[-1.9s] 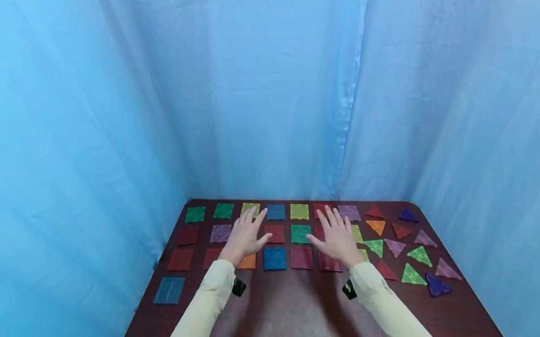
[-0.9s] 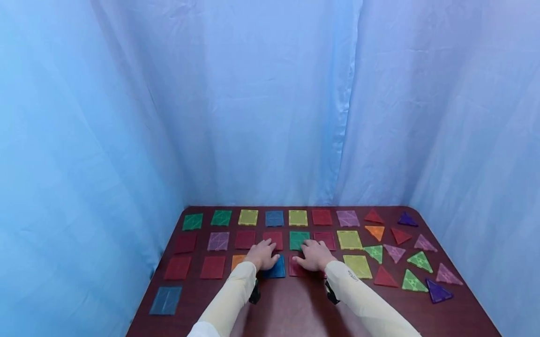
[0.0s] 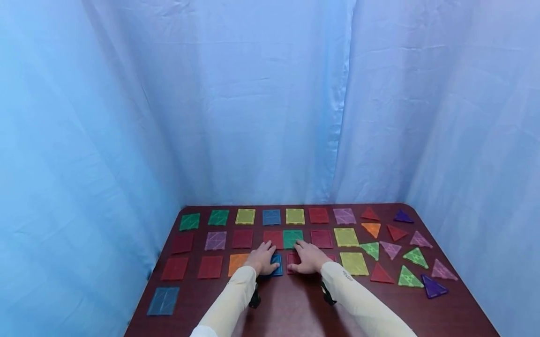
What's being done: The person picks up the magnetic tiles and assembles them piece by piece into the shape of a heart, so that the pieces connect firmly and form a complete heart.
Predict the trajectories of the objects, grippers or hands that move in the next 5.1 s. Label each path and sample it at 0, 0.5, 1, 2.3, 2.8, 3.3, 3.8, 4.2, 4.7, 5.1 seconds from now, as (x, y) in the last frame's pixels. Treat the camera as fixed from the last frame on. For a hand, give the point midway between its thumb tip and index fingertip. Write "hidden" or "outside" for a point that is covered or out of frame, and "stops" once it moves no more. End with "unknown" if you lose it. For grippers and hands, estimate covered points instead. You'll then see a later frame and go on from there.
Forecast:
left hand: (281, 254) (278, 255) (278, 255) (280, 254) (280, 252) (282, 256) (284, 258) (266, 247) (254, 243) (255, 242)

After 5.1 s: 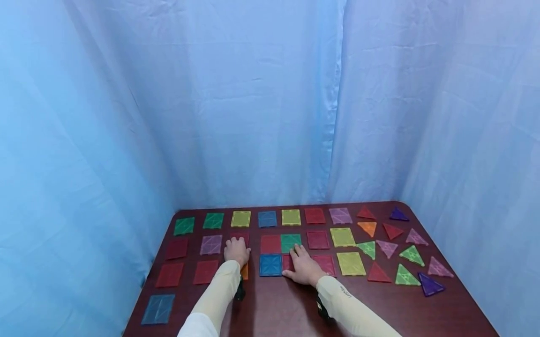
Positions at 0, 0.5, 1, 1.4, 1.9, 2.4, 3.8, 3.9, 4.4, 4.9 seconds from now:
red square magnetic tile: (240, 237) (248, 238) (250, 235) (256, 235) stops
red square magnetic tile: (317, 240) (317, 240) (317, 240) (317, 240) (317, 240) (317, 240) (314, 236) (314, 236) (312, 239) (303, 233)
left hand: (251, 245) (252, 242) (256, 236) (260, 236) stops

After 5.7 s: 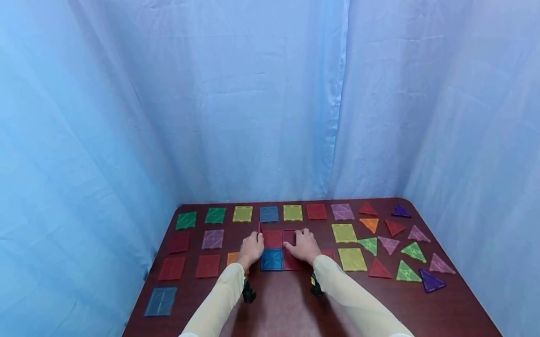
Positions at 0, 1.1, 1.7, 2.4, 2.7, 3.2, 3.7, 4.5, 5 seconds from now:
right hand: (294, 237) (285, 241) (282, 239) (284, 238) (285, 238) (285, 235) (284, 236) (288, 241) (288, 241)

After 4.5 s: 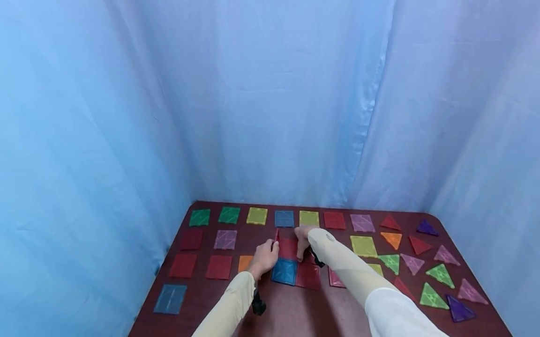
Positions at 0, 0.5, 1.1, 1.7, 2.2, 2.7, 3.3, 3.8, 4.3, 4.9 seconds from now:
red square magnetic tile: hidden hidden (312, 256) (317, 234) (321, 239) (321, 239) (322, 241) stops
orange square magnetic tile: (245, 263) (245, 263) (245, 263) (245, 263) (245, 263) (245, 263) (245, 263) (254, 267) (260, 255) (271, 205)
left hand: (282, 243) (281, 242) (281, 243) (281, 242) (282, 241) (282, 243) (265, 243) (262, 266) (262, 259) (273, 207)
right hand: (302, 248) (302, 249) (304, 249) (318, 238) (321, 238) (323, 235) (323, 236) (323, 237) (326, 238) (327, 239)

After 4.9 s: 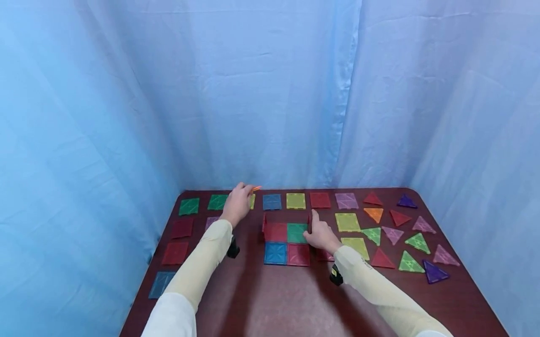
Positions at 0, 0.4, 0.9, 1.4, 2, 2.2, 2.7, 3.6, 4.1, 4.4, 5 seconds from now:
orange square magnetic tile: (256, 189) (271, 185) (281, 204) (280, 216) (276, 217) stops
yellow square magnetic tile: (348, 222) (348, 222) (348, 222) (348, 222) (348, 222) (348, 222) (348, 222) (342, 219) (335, 220) (327, 211) (294, 208)
left hand: (260, 192) (274, 186) (284, 204) (284, 214) (268, 215) (270, 220) stops
right hand: (313, 220) (314, 220) (312, 223) (313, 224) (312, 226) (312, 228) (311, 231) (345, 220) (340, 224) (334, 214) (301, 205)

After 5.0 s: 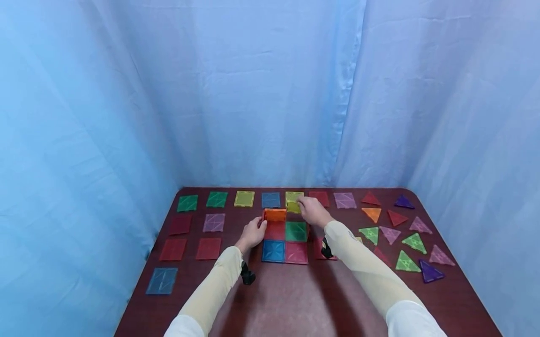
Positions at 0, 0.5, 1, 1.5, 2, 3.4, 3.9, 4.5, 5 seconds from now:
red square magnetic tile: (308, 231) (308, 231) (308, 231) (308, 231) (308, 231) (311, 224) (310, 224) (309, 221) (302, 216)
red square magnetic tile: (208, 248) (208, 248) (208, 248) (208, 248) (208, 246) (254, 242) (260, 244) (262, 241) (256, 235)
left hand: (269, 218) (268, 219) (268, 219) (253, 225) (226, 242) (261, 238) (266, 237) (268, 229) (263, 224)
right hand: (300, 203) (301, 211) (302, 212) (305, 211) (310, 214) (311, 216) (311, 218) (309, 220) (302, 214)

